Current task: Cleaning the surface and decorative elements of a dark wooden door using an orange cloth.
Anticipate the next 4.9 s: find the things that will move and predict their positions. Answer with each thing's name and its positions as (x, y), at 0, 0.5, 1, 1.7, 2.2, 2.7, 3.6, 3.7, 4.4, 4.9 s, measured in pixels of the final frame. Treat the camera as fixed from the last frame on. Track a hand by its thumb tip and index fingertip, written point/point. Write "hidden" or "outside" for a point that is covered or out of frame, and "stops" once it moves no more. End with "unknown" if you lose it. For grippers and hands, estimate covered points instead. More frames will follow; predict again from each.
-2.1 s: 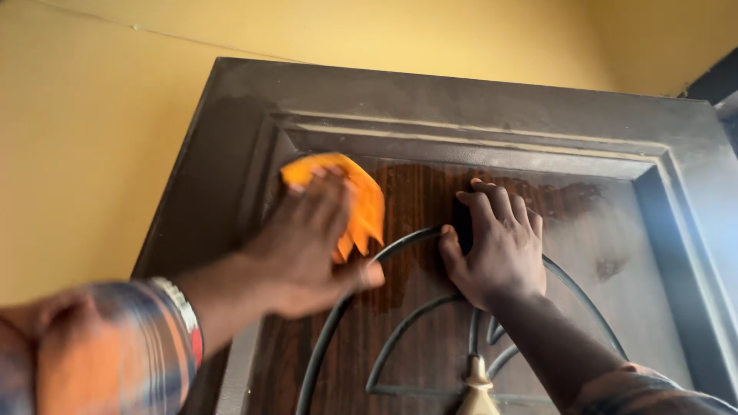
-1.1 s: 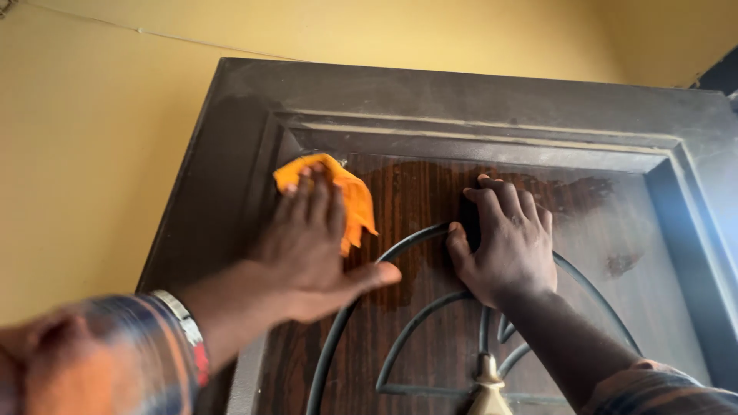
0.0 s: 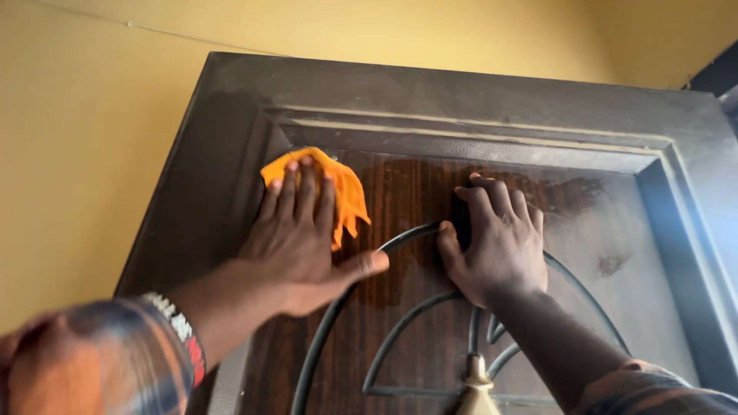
orange cloth: (316, 195) (321, 190) (313, 188) (368, 229) (381, 244) (342, 220) (416, 202) (440, 222) (424, 221) (433, 222)
left hand: (383, 258)/(327, 171) (360, 211)/(322, 161) (336, 214)/(316, 166) (386, 269)/(383, 204) (368, 281)/(400, 217) (352, 251)/(349, 190) (428, 240)/(420, 173) (439, 261)/(444, 206) (422, 257)/(426, 194) (439, 256)/(441, 188)
right hand: (445, 229)/(462, 188) (447, 226)/(464, 188) (448, 225)/(465, 188) (449, 228)/(465, 189) (456, 225)/(472, 187) (483, 236)/(486, 186) (511, 235)/(504, 194) (517, 230)/(512, 190) (524, 232)/(517, 189) (528, 234)/(519, 190)

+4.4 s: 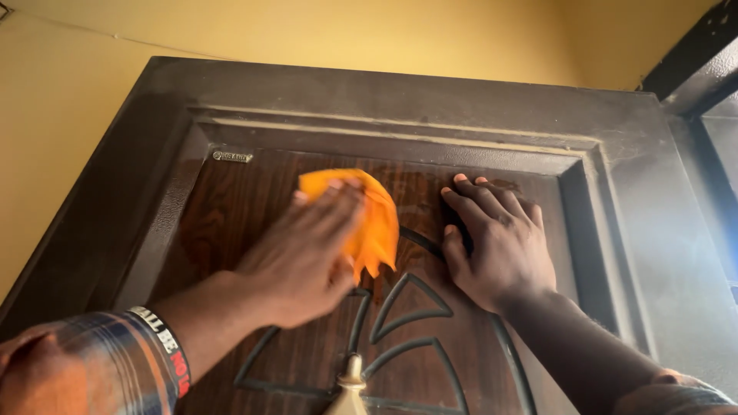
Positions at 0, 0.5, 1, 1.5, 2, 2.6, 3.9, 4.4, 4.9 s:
orange cloth: (352, 219) (360, 220) (370, 225) (331, 193) (338, 194) (355, 225) (347, 209) (428, 243) (423, 240)
left hand: (349, 255)/(356, 191) (364, 254)/(370, 185) (371, 267)/(374, 196) (353, 225)/(329, 162) (359, 221)/(343, 162) (362, 264)/(363, 195) (355, 246)/(351, 184) (438, 286)/(430, 204) (359, 233)/(371, 186)
right hand: (453, 232)/(449, 188) (457, 234)/(451, 189) (457, 231)/(456, 187) (459, 229)/(461, 186) stops

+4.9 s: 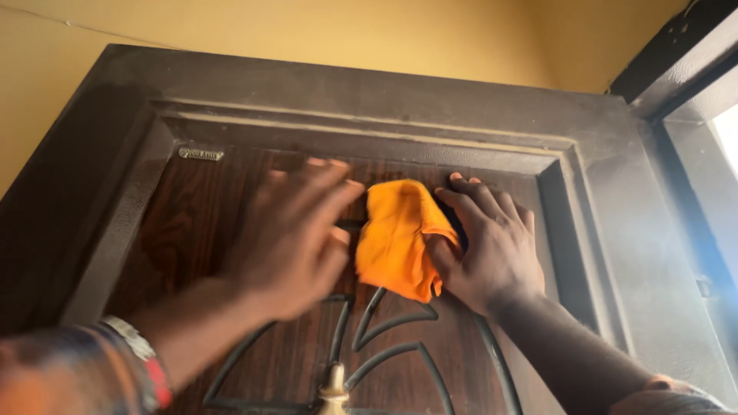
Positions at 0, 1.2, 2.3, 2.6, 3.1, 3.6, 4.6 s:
orange cloth: (402, 240) (415, 213) (376, 198) (387, 217) (423, 192) (419, 212) (416, 238)
left hand: (336, 233)/(349, 184) (284, 217)/(287, 186) (284, 215)/(287, 186) (284, 216)/(285, 185) (286, 216)/(287, 186) (287, 218)/(288, 187) (337, 225)/(335, 194)
right hand: (428, 240)/(442, 187) (384, 241)/(394, 212) (314, 223)/(338, 172) (332, 262)/(339, 198) (367, 209)/(389, 167) (359, 242)/(387, 185) (373, 283)/(394, 212)

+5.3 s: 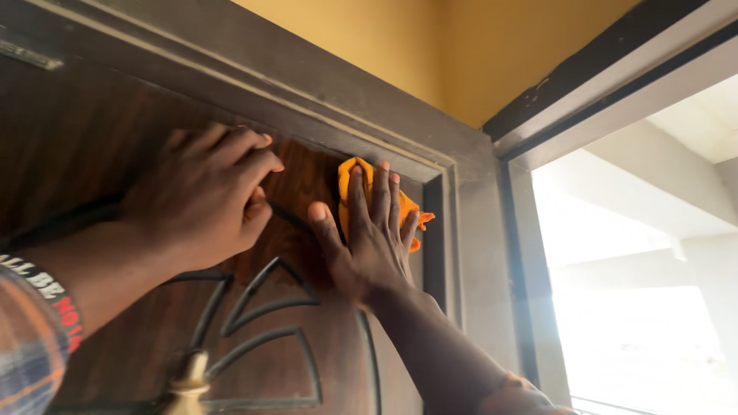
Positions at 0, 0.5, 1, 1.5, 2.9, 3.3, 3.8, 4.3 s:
orange cloth: (379, 205) (353, 210) (377, 211) (381, 221) (403, 229) (396, 234) (390, 303) (369, 283)
left hand: (255, 200)/(268, 167) (264, 209)/(293, 178) (265, 211)/(278, 189) (272, 226)/(286, 188) (230, 232)/(253, 185) (184, 260)/(213, 200) (54, 362)/(94, 262) (38, 372)/(78, 267)
right hand: (311, 213)/(357, 170) (315, 231)/(344, 178) (349, 230)/(360, 183) (350, 244)/(361, 193) (361, 251)/(373, 196) (356, 258)/(372, 203) (333, 340)/(360, 268) (303, 315)/(335, 249)

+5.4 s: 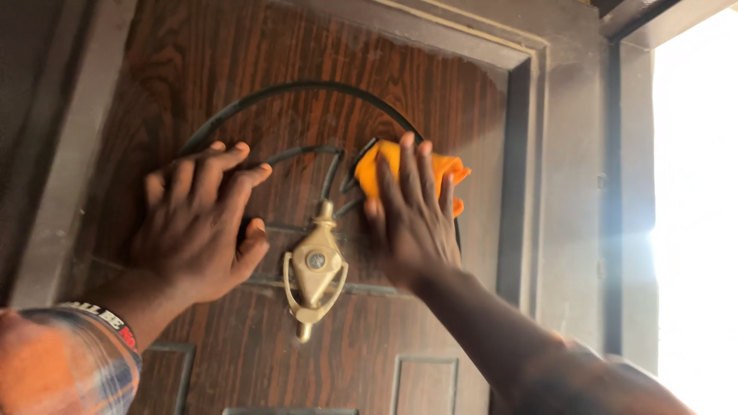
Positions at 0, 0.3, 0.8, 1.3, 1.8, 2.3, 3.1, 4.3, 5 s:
orange cloth: (409, 178) (411, 165) (413, 160) (413, 161) (407, 159) (398, 178) (433, 164) (449, 209) (467, 200)
left hand: (257, 226)/(260, 171) (255, 222)/(258, 167) (255, 224)/(260, 168) (259, 222)/(263, 165) (260, 222)/(264, 165) (257, 223)/(263, 167) (258, 221)/(262, 165) (316, 202)/(331, 170) (314, 203)/(333, 167)
right hand: (374, 200)/(390, 154) (367, 187)/(375, 139) (362, 181)/(384, 132) (370, 183)/(384, 135) (366, 178)/(383, 132) (358, 205)/(376, 154) (399, 181)/(405, 141) (449, 218)/(458, 195) (468, 198)/(470, 189)

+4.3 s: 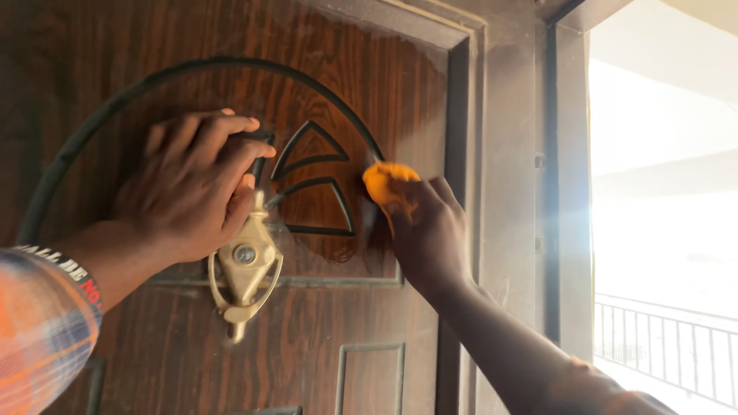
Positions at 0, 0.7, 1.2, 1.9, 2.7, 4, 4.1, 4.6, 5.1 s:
orange cloth: (398, 194) (416, 184) (421, 163) (395, 173) (392, 168) (399, 188) (417, 180) (411, 173) (417, 170)
left hand: (246, 187)/(262, 150) (242, 189)/(262, 147) (243, 190)/(262, 146) (243, 189)/(259, 142) (234, 212)/(248, 153) stops
right hand: (398, 204)/(407, 179) (417, 182)/(419, 173) (421, 157)/(426, 157) (399, 166)/(404, 167) (399, 168)/(404, 170) (403, 200)/(383, 177) (408, 196)/(395, 171) (410, 165)/(405, 158) (411, 170)/(409, 159)

